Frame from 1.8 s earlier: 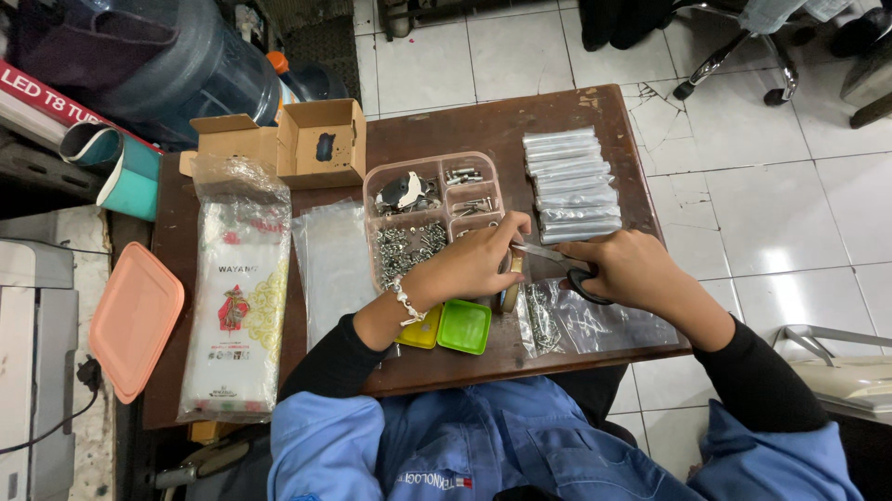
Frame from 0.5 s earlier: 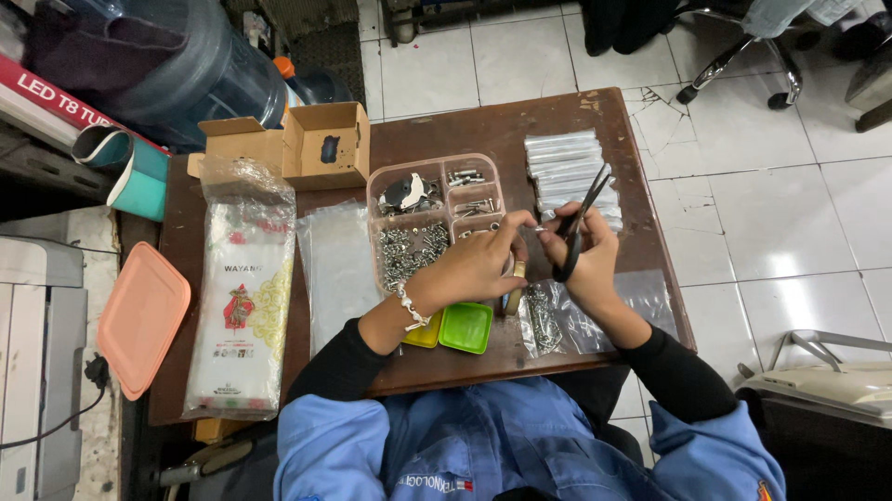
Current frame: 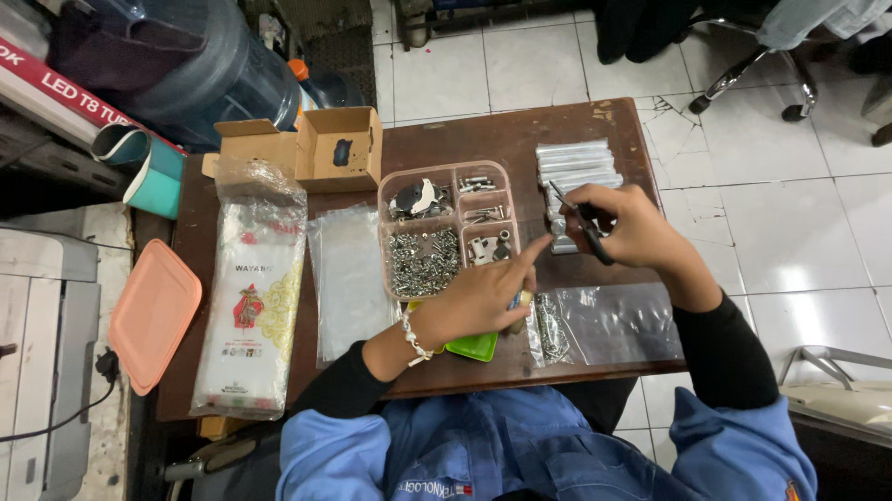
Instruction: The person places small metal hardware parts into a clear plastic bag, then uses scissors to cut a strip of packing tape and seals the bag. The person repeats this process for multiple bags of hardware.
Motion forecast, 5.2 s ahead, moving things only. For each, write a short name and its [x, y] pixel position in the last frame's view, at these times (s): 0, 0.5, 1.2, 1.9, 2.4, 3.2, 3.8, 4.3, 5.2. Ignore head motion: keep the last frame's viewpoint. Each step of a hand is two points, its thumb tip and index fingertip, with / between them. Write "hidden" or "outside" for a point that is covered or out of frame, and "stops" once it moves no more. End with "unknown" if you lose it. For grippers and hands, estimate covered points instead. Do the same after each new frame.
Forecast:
black-handled scissors: [583, 224] [544, 175] [523, 177] [518, 179] [528, 173] [519, 180] [541, 175] [600, 196] [565, 286]
roll of clear tape: [521, 306] [526, 289] [527, 288] [527, 287] [527, 289] [525, 290] [526, 291] [520, 314] [537, 281]
left hand: [525, 311]/[548, 235] [526, 324]/[554, 269] [530, 329]/[557, 279] [530, 328]/[559, 281] [530, 327]/[564, 281] [527, 327]/[562, 281] [529, 327]/[562, 283] [519, 309]/[556, 247] [517, 273]/[542, 209]
right hand: [567, 233]/[562, 209] [537, 199]/[529, 160] [522, 203]/[506, 161] [511, 210]/[501, 152] [524, 198]/[507, 140] [515, 206]/[500, 150] [515, 200]/[513, 134] [579, 230]/[564, 146] [537, 293]/[571, 256]

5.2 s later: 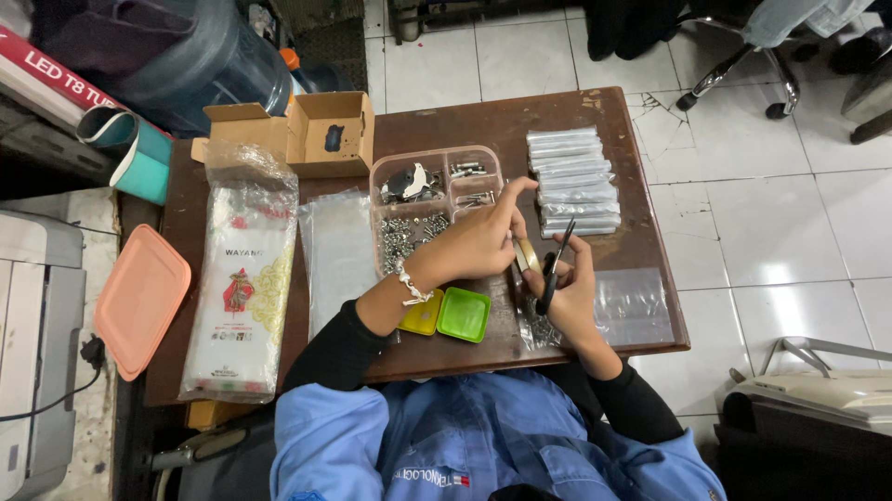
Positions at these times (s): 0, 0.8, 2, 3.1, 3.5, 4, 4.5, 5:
black-handled scissors: [555, 267] [584, 258] [580, 249] [582, 247] [582, 244] [604, 238] [591, 209] [585, 215]
left hand: [508, 251]/[532, 187] [530, 259]/[567, 176] [534, 256]/[582, 185] [534, 256]/[563, 177] [535, 256]/[564, 177] [537, 260]/[570, 181] [534, 261]/[559, 179] [530, 262]/[551, 182]
right hand: [527, 274]/[560, 238] [588, 276]/[579, 237] [593, 265]/[577, 237] [591, 265]/[579, 235] [601, 260]/[580, 234] [609, 250]/[602, 219] [559, 211]/[582, 185] [550, 218]/[572, 196]

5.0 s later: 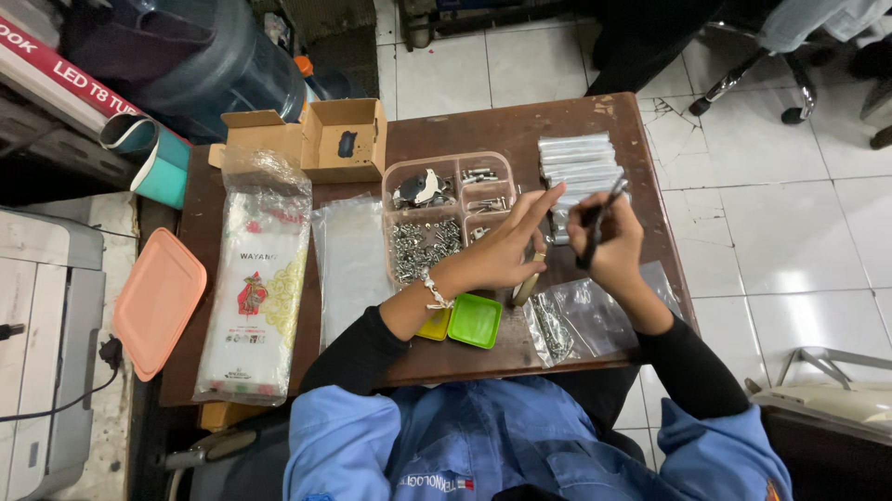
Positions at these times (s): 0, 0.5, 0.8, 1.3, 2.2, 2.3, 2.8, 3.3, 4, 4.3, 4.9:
black-handled scissors: [596, 223] [531, 126] [494, 125] [486, 137] [554, 58] [601, 102] [605, 285] [612, 258] [573, 266] [569, 269] [605, 258]
left hand: [541, 269]/[562, 189] [535, 291]/[576, 254] [537, 290]/[570, 255] [542, 293]/[575, 267] [542, 281]/[570, 218] [541, 279]/[558, 206] [548, 268]/[561, 218] [539, 264]/[550, 237] [548, 247]/[541, 198] [538, 269]/[560, 224] [539, 258]/[578, 234]
right hand: [561, 225]/[583, 204] [525, 141]/[506, 117] [506, 147]/[488, 132] [501, 142]/[482, 142] [549, 89]/[541, 50] [598, 122]/[587, 85] [616, 304]/[596, 269] [617, 283]/[602, 241] [542, 272]/[565, 255] [540, 280]/[553, 262] [611, 274]/[592, 240]

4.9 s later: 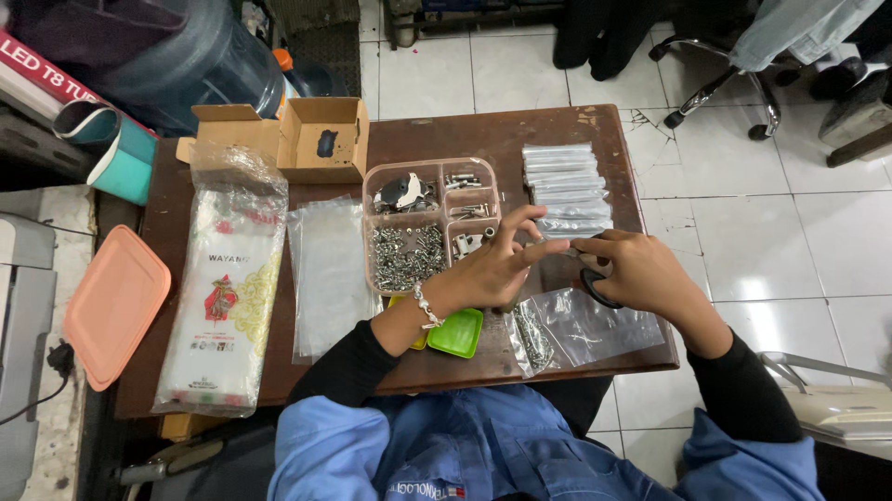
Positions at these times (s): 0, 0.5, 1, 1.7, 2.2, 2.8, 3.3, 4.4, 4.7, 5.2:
black-handled scissors: [587, 267] [588, 266] [587, 263] [595, 267] [601, 267] [632, 263] [562, 180] [455, 132] [448, 135] [445, 141]
roll of clear tape: [513, 285] [514, 286] [515, 285] [521, 285] [536, 275] [522, 289] [520, 293] [537, 275] stops
left hand: [522, 265]/[562, 244] [523, 263]/[567, 250] [525, 264]/[563, 242] [533, 262]/[575, 254] [535, 261]/[565, 234] [538, 269]/[538, 271] [543, 286]/[542, 280] [544, 295]/[546, 289] stops
right hand: [592, 283]/[574, 248] [594, 279]/[575, 250] [599, 278]/[582, 250] [613, 281]/[595, 257] [623, 286]/[606, 262] [620, 287]/[617, 249] [537, 200]/[540, 175] [466, 149]/[447, 141] [459, 145]/[446, 147] [465, 139]/[448, 145]

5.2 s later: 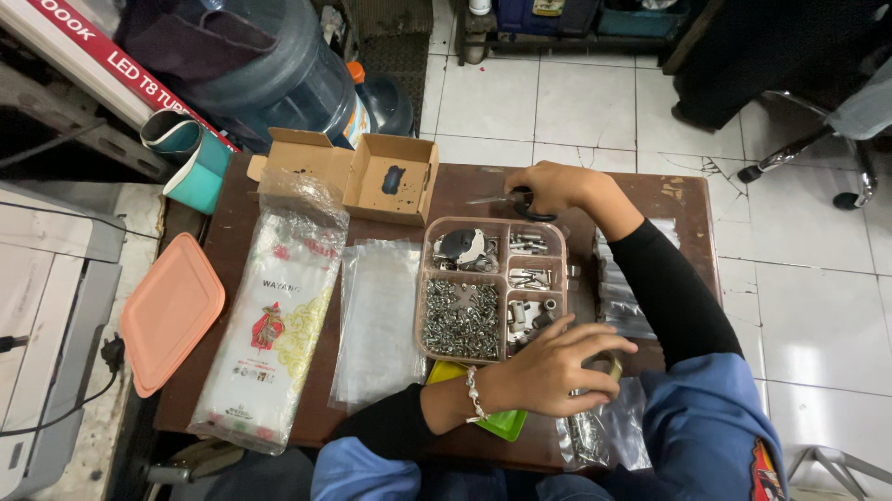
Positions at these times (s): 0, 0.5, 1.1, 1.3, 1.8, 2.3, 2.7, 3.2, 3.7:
black-handled scissors: [516, 200] [646, 235] [676, 381] [648, 374] [645, 369] [636, 362] [630, 358] [628, 355] [671, 364]
roll of clear tape: [602, 372] [587, 371] [582, 369] [578, 380] [573, 378] [563, 377] [560, 377] [560, 378] [573, 388]
left hand: [606, 395]/[608, 394] [599, 395]/[611, 360] [601, 364]/[601, 335] [599, 346]/[599, 334] [593, 341]/[595, 329] [595, 340]/[598, 335] [592, 336]/[598, 332] [593, 337]/[600, 331] [581, 369]/[602, 311]
right hand: [537, 203]/[517, 205] [626, 260]/[629, 215] [663, 409]/[666, 368] [643, 402]/[645, 363] [646, 396]/[652, 370] [650, 389]/[635, 354] [649, 383]/[628, 346] [647, 377]/[629, 349] [650, 389]/[663, 348]

